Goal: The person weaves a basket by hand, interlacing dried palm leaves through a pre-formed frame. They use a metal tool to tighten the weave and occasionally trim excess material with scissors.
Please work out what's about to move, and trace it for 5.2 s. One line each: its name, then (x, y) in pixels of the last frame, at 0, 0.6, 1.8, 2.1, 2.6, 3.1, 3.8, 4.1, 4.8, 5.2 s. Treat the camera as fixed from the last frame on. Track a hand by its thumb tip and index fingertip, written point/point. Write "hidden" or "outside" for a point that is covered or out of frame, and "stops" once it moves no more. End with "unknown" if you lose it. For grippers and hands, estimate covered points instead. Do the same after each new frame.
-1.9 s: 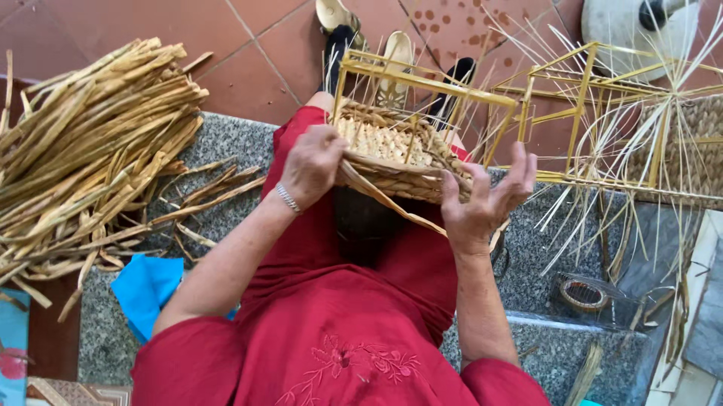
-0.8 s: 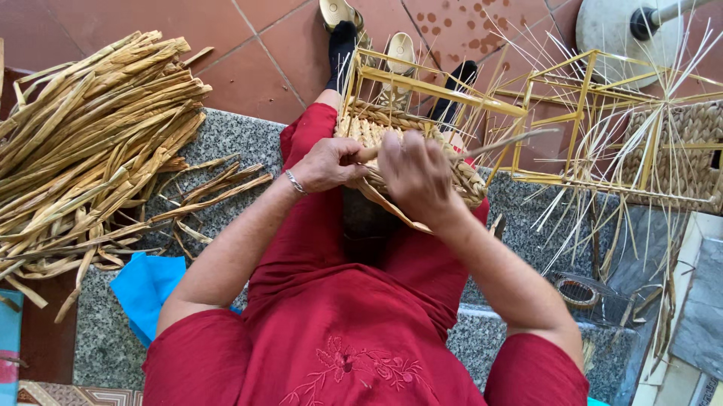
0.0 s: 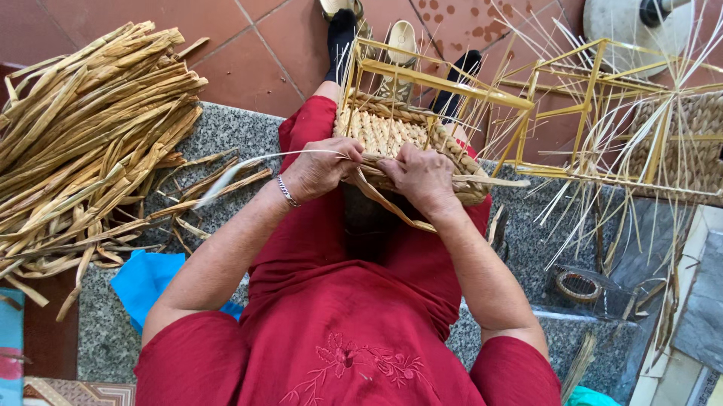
long dried palm leaf strip: (390, 205) (373, 188) (398, 162) (412, 164) (399, 181) (398, 174) (402, 175) (403, 184) (418, 165) (404, 159)
left hand: (357, 165)/(356, 157) (372, 144)/(373, 133) (391, 181)/(398, 151) (388, 173)/(391, 159) (375, 174)/(377, 169) (385, 146)/(387, 127) (383, 154)/(391, 148) (382, 174)/(407, 145) (393, 176)/(400, 146) (386, 174)/(386, 168)
right hand: (379, 163)/(400, 166) (381, 193)/(399, 183) (423, 158)/(431, 167) (420, 171)/(437, 162) (402, 160)/(431, 164) (397, 187)/(419, 181) (415, 185)/(417, 177) (425, 172)/(426, 168) (422, 168)/(430, 156) (407, 155)/(427, 153)

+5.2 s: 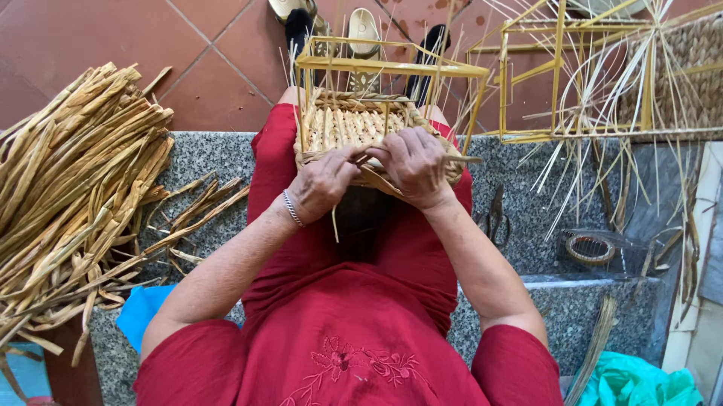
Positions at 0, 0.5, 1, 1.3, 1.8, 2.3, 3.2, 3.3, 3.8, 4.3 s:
partly woven basket with yellow frame: (378, 124) (381, 128) (378, 127) (379, 126) (374, 128) (374, 126) (366, 129) (364, 133) (362, 128) (366, 124)
long dried palm leaf strip: (367, 155) (366, 150) (365, 159) (368, 169) (378, 170) (394, 172) (355, 120) (283, 35) (317, 90) (331, 114)
left hand: (354, 173)/(351, 167) (355, 170)/(359, 125) (356, 166)/(362, 153) (359, 167)/(358, 162) (360, 150)/(355, 137) (366, 163)/(372, 154) (367, 165)/(362, 166) (362, 160)/(363, 155) (298, 134)/(288, 137) (302, 136)/(291, 140)
right hand: (369, 150)/(389, 144) (362, 150)/(384, 141) (376, 161)/(395, 159) (370, 160)/(396, 164) (391, 171)/(410, 172) (413, 176)/(426, 172) (379, 147)/(372, 128) (387, 145)/(381, 131) (395, 136)/(387, 135) (427, 143)/(417, 145)

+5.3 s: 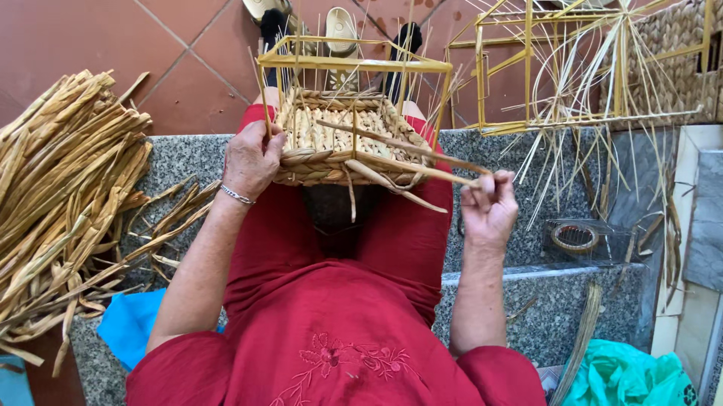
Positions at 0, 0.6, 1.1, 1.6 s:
long dried palm leaf strip: (407, 148) (427, 206) (425, 246) (421, 240)
left hand: (280, 135)/(274, 135) (383, 165)/(389, 156) (405, 176)/(403, 168) (400, 174)/(394, 168)
right hand: (515, 174)/(491, 174) (469, 237)/(454, 247) (472, 213)/(487, 208) (476, 215)/(489, 203)

